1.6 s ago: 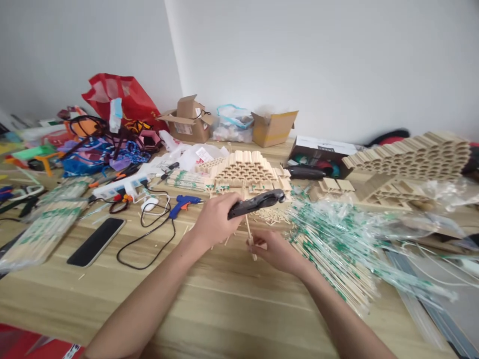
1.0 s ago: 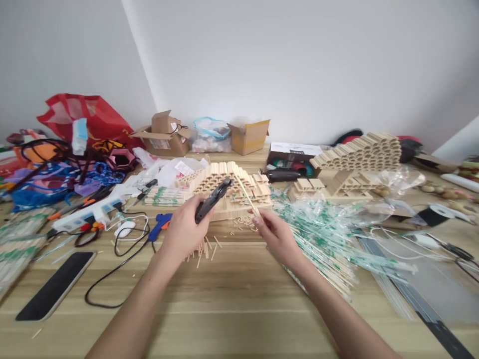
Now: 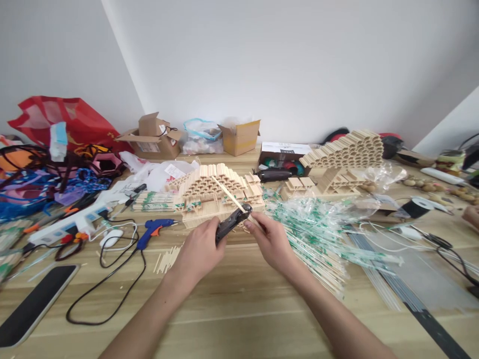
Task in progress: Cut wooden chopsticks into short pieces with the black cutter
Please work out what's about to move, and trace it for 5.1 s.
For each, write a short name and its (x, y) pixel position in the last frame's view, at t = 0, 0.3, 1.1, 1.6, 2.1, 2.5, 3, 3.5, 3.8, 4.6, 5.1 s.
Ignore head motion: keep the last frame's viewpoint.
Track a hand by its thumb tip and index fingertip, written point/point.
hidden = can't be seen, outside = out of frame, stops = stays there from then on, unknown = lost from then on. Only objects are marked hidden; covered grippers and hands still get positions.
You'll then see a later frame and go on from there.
black cutter: (233, 221) (233, 222) (234, 223) (220, 215) (234, 226) (234, 225) (234, 225) (243, 238) (242, 235) (199, 197) (202, 198)
wooden chopstick: (232, 197) (231, 198) (230, 198) (219, 193) (236, 203) (237, 203) (234, 204) (244, 213) (249, 210) (212, 228) (212, 229)
short wooden measuring stick: (250, 217) (250, 218) (250, 219) (254, 245) (268, 261) (268, 261) (268, 261) (268, 261) (268, 261) hidden hidden
left hand: (220, 235)/(220, 234) (223, 234)/(223, 231) (216, 239)/(222, 235) (219, 221)/(208, 228) (232, 228)/(222, 242) (233, 228)/(219, 239) (232, 228)/(219, 237) (244, 240)/(228, 246) (242, 237)/(222, 247) (204, 212)/(198, 221) (205, 211)/(200, 218)
right hand: (246, 222)/(246, 229) (247, 221)/(247, 230) (247, 223)/(247, 231) (257, 253)/(262, 256) (248, 224)/(246, 228) (249, 223)/(247, 229) (248, 224)/(249, 236) (250, 224)/(247, 229) (250, 217)/(253, 226) (243, 263)/(242, 256) (246, 260)/(242, 256)

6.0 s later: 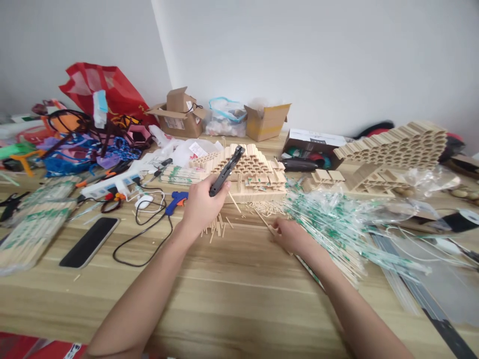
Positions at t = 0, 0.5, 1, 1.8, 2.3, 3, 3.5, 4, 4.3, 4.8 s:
black cutter: (227, 171) (224, 173) (223, 175) (242, 191) (256, 203) (254, 202) (253, 201) (257, 207) (258, 206) (260, 212)
wooden chopstick: (234, 201) (243, 201) (246, 203) (274, 185) (262, 183) (260, 183) (260, 186) (265, 193) (265, 193) (269, 200)
short wooden measuring stick: (271, 228) (254, 212) (256, 213) (282, 196) (276, 202) (274, 203) (286, 243) stops
left hand: (228, 183)/(221, 192) (234, 185)/(226, 196) (234, 185)/(224, 199) (239, 197)/(234, 195) (245, 212)/(244, 210) (238, 212)/(241, 210) (256, 207)/(239, 214) (257, 207)/(242, 219) (258, 210)/(240, 217) (261, 214)/(244, 220)
right hand: (274, 237)/(273, 231) (257, 228)/(261, 225) (255, 222)/(261, 220) (279, 203)/(272, 201) (274, 206)/(268, 207) (271, 207)/(267, 208) (268, 226)/(273, 232) (270, 209)/(269, 212) (272, 208)/(271, 214) (278, 215)/(271, 206)

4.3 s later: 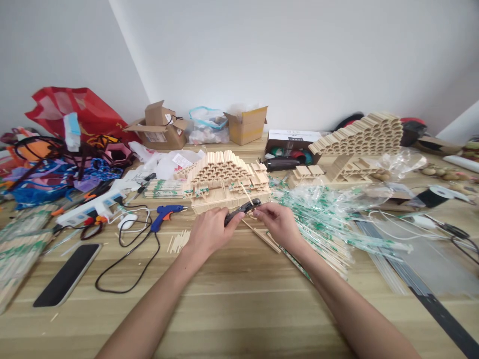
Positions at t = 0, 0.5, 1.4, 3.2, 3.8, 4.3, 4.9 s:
black cutter: (242, 210) (246, 217) (250, 224) (212, 187) (211, 187) (219, 192) (224, 196)
wooden chopstick: (248, 196) (253, 203) (259, 209) (223, 209) (224, 206) (234, 211) (235, 212)
short wooden measuring stick: (271, 244) (271, 244) (271, 244) hidden (246, 221) (241, 221) (242, 221)
left hand: (241, 214)/(227, 224) (246, 218)/(231, 226) (254, 225)/(237, 233) (216, 197)/(213, 203) (218, 196)/(214, 206) (227, 201)/(222, 211) (231, 204)/(224, 213)

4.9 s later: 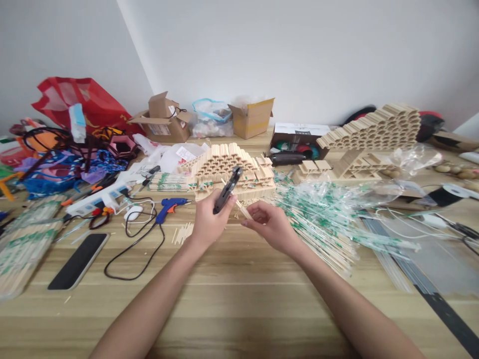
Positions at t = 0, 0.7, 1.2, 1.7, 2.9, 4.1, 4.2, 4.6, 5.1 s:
black cutter: (228, 189) (233, 190) (232, 191) (243, 199) (243, 200) (246, 207) (245, 207) (245, 203) (246, 202)
wooden chopstick: (239, 205) (240, 201) (254, 178) (245, 178) (244, 180) hidden hidden hidden hidden
short wooden measuring stick: (246, 214) (249, 212) (263, 192) (260, 198) (260, 199) (278, 245) stops
left hand: (236, 197)/(229, 207) (241, 201)/(236, 206) (223, 201)/(226, 192) (227, 211)/(231, 206) (230, 212)/(232, 213) (248, 210)/(234, 217) (248, 210)/(234, 217) (245, 206)/(229, 218) (245, 207)/(229, 215)
right hand: (240, 221)/(248, 217) (244, 218)/(252, 216) (259, 199)/(260, 198) (257, 203)/(259, 201) (256, 203)/(258, 203) (261, 198)/(259, 194) (262, 197)/(260, 194) (267, 191)/(262, 202) (262, 202)/(262, 204)

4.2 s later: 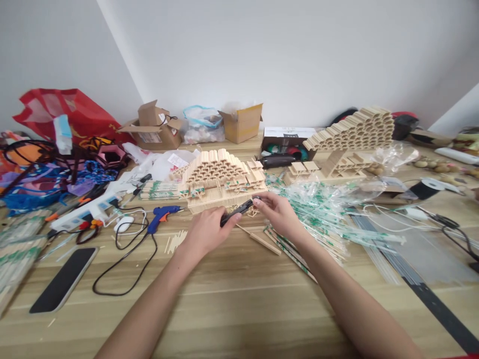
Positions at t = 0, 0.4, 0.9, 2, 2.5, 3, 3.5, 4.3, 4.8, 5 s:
black cutter: (237, 211) (237, 207) (238, 207) (241, 204) (240, 205) (241, 206) (239, 208) (239, 208) (240, 218) (241, 220)
left hand: (239, 214)/(226, 223) (236, 211)/(222, 224) (237, 212)/(222, 221) (237, 212)/(226, 213) (236, 212)/(228, 212) (237, 213)/(225, 221) (236, 215)/(226, 216) (236, 214)/(225, 221) (243, 220)/(228, 227) (245, 223)/(230, 230)
right hand: (252, 201)/(251, 198) (257, 194)/(253, 206) (253, 205)/(253, 208) (250, 208)/(250, 208) (250, 207)/(252, 211) (253, 207)/(254, 215) (251, 209)/(253, 216) (249, 208)/(253, 218) (250, 210)/(249, 208) (248, 212)/(251, 214)

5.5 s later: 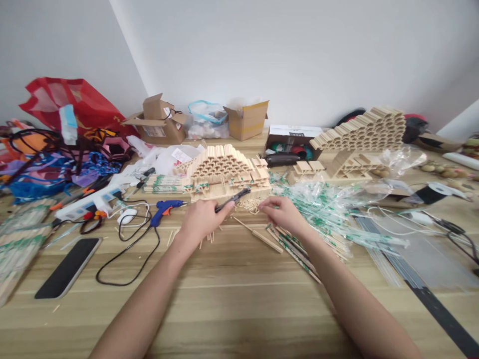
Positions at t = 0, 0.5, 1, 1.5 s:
black cutter: (233, 199) (218, 186) (216, 184) (225, 186)
left hand: (233, 203)/(215, 216) (218, 191)/(204, 206) (214, 189)/(200, 208) (223, 194)/(211, 205)
right hand: (259, 209)/(259, 212) (257, 211)/(256, 200) (209, 224)/(207, 218) (280, 224)/(275, 223)

